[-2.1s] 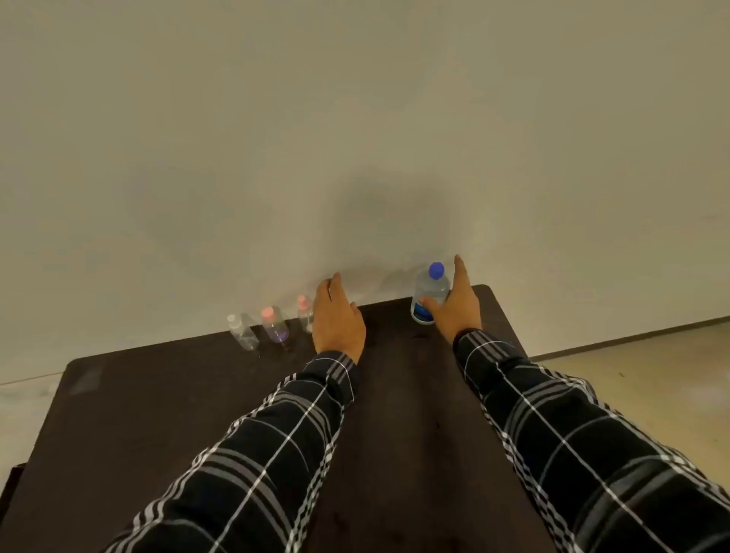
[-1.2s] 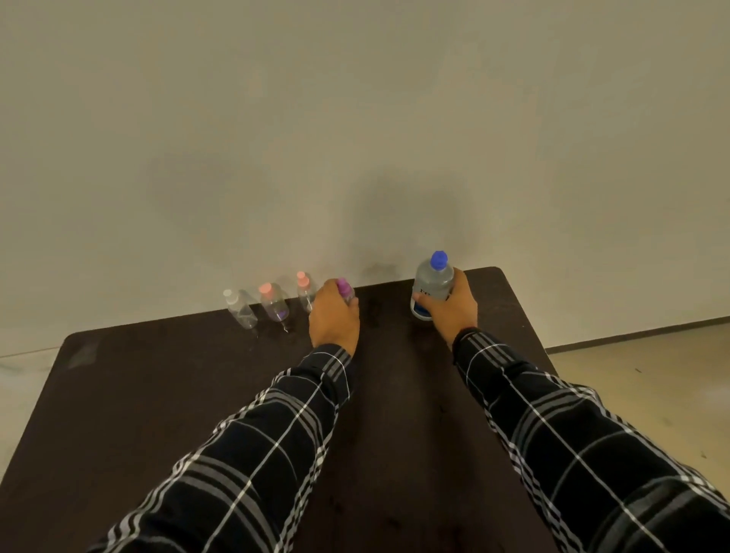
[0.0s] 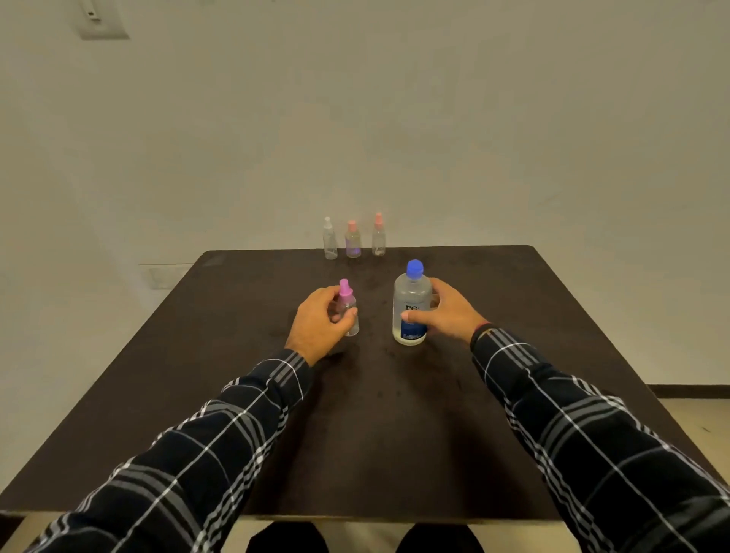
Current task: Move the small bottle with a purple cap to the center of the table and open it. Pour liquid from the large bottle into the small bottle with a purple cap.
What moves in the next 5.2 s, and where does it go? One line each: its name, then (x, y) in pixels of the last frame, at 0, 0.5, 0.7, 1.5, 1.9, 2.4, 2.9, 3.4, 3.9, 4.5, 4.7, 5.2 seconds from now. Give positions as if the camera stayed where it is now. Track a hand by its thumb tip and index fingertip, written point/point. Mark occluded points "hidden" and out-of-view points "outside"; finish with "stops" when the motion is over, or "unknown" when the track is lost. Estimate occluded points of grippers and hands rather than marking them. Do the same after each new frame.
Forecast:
small clear bottle (purple-capped): (348, 315) (337, 344) (337, 341) (338, 345) (337, 346) (336, 345) (335, 344) (336, 339) (332, 335) stops
purple spray cap with tube: (344, 288) (336, 315) (336, 311) (335, 311) (336, 313) (334, 313) (335, 310) (343, 297) (351, 313) (356, 354) stops
left hand: (354, 311)/(348, 292) (342, 338)/(336, 318) (344, 335)/(336, 315) (340, 342)/(334, 328) (340, 341)/(334, 324) (340, 340)/(334, 324) (341, 340)/(333, 326) (342, 339)/(335, 324) (339, 334)/(330, 320) (344, 334)/(314, 294) (341, 308)/(314, 277) (415, 282)/(411, 265)
right hand: (402, 315)/(411, 285) (401, 332)/(414, 302) (401, 330)/(415, 298) (326, 319)/(337, 313) (326, 327)/(339, 307) (325, 324)/(344, 311) (330, 317)/(337, 310) (337, 304)/(339, 291) (351, 317)/(348, 299) (402, 335)/(402, 330) (421, 320)/(448, 298) (399, 324)/(416, 295)

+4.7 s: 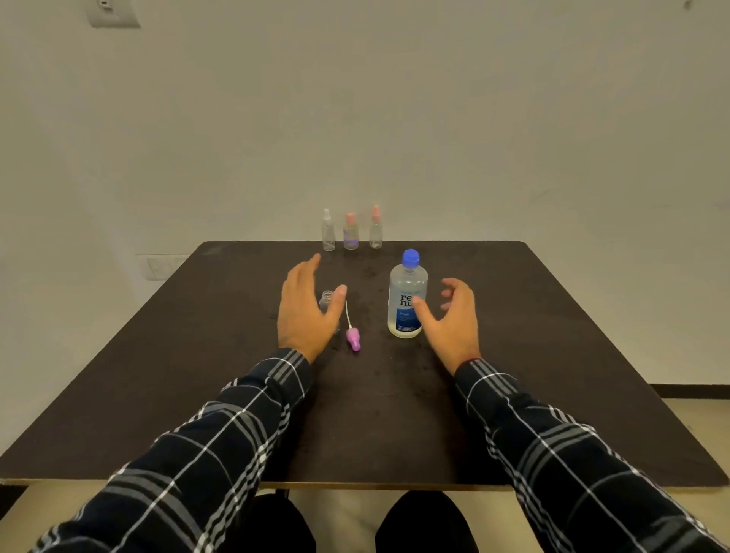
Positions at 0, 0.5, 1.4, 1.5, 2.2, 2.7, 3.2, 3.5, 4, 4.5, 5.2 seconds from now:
small clear bottle (purple-capped): (327, 308) (327, 308) (327, 308) (327, 308) (327, 308) (327, 308) (327, 308) (327, 308) (327, 308) (351, 309) (358, 310)
large clear bottle with blue label: (407, 300) (409, 299) (408, 300) (408, 299) (408, 299) (408, 299) (408, 300) (407, 299) (406, 299) (399, 296) (396, 289)
blue bottle cap: (411, 258) (409, 257) (298, 321) (300, 321) (298, 313) (303, 320) stops
left hand: (340, 287)/(315, 257) (412, 263)/(408, 248) (304, 324)/(297, 312) (305, 325)/(298, 309) (303, 315)/(299, 300) (307, 323)/(303, 308) (311, 324)/(303, 313) (306, 324)/(294, 295) (342, 310)/(323, 287) (356, 318)/(345, 304) (363, 318)/(353, 306)
right hand: (417, 300)/(444, 281) (396, 304)/(412, 278) (395, 306)/(415, 276) (396, 305)/(416, 276) (396, 307)/(416, 277) (396, 306)/(415, 277) (396, 307)/(415, 278) (396, 307)/(416, 276) (391, 308)/(412, 276) (385, 308)/(402, 271) (385, 310)/(401, 269)

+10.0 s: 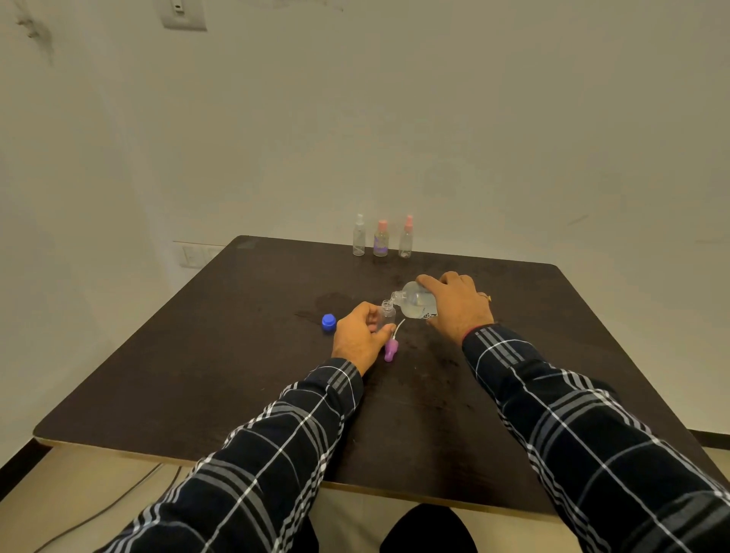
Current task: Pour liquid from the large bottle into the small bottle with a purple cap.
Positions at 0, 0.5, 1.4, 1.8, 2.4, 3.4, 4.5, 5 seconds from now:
large clear bottle with blue label: (421, 301) (421, 301) (421, 300) (421, 300) (420, 300) (420, 299) (430, 291) (451, 301)
right hand: (425, 320)/(421, 278) (426, 318)/(421, 277) (427, 317)/(421, 277) (428, 317)/(421, 276) (428, 316)/(421, 276) (428, 317)/(420, 276) (415, 314)/(436, 274) (435, 308)/(461, 283)

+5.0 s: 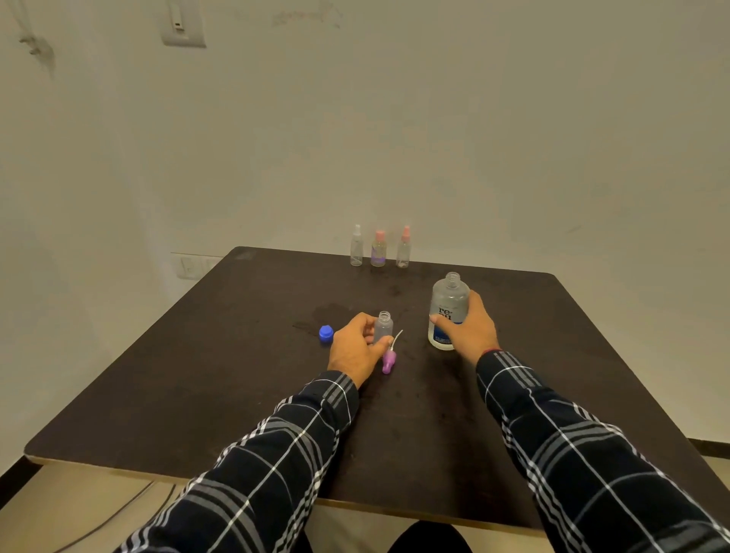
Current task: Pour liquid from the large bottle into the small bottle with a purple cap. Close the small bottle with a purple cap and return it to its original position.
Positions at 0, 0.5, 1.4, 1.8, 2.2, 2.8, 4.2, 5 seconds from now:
purple spray cap with tube: (389, 360) (389, 360) (418, 301) (410, 294) (387, 301) (375, 305) stops
right hand: (433, 318)/(458, 293) (428, 313)/(439, 312) (426, 308)/(420, 294) (420, 294)/(412, 285) (396, 302)/(385, 290) (373, 308)/(373, 306) (365, 313)/(377, 306) (426, 309)/(462, 307)

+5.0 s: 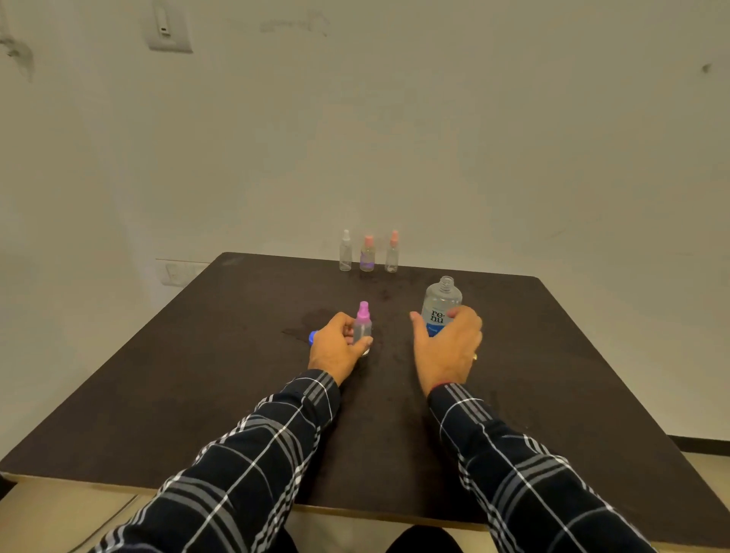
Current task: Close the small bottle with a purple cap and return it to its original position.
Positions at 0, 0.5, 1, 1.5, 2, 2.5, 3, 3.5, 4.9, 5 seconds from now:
small clear bottle (purple-capped): (363, 335) (390, 311) (420, 266) (432, 264) (428, 261) (424, 261) (414, 260) stops
purple spray cap with tube: (364, 311) (393, 289) (424, 249) (436, 248) (432, 245) (428, 245) (418, 243) stops
left hand: (368, 339)/(358, 330) (395, 315)/(385, 304) (425, 269)/(416, 259) (436, 266)/(429, 256) (431, 264)/(423, 254) (425, 265)/(419, 257) (414, 263)/(408, 256) (406, 253)/(399, 251) (398, 264)/(391, 257) (396, 265)/(388, 259)

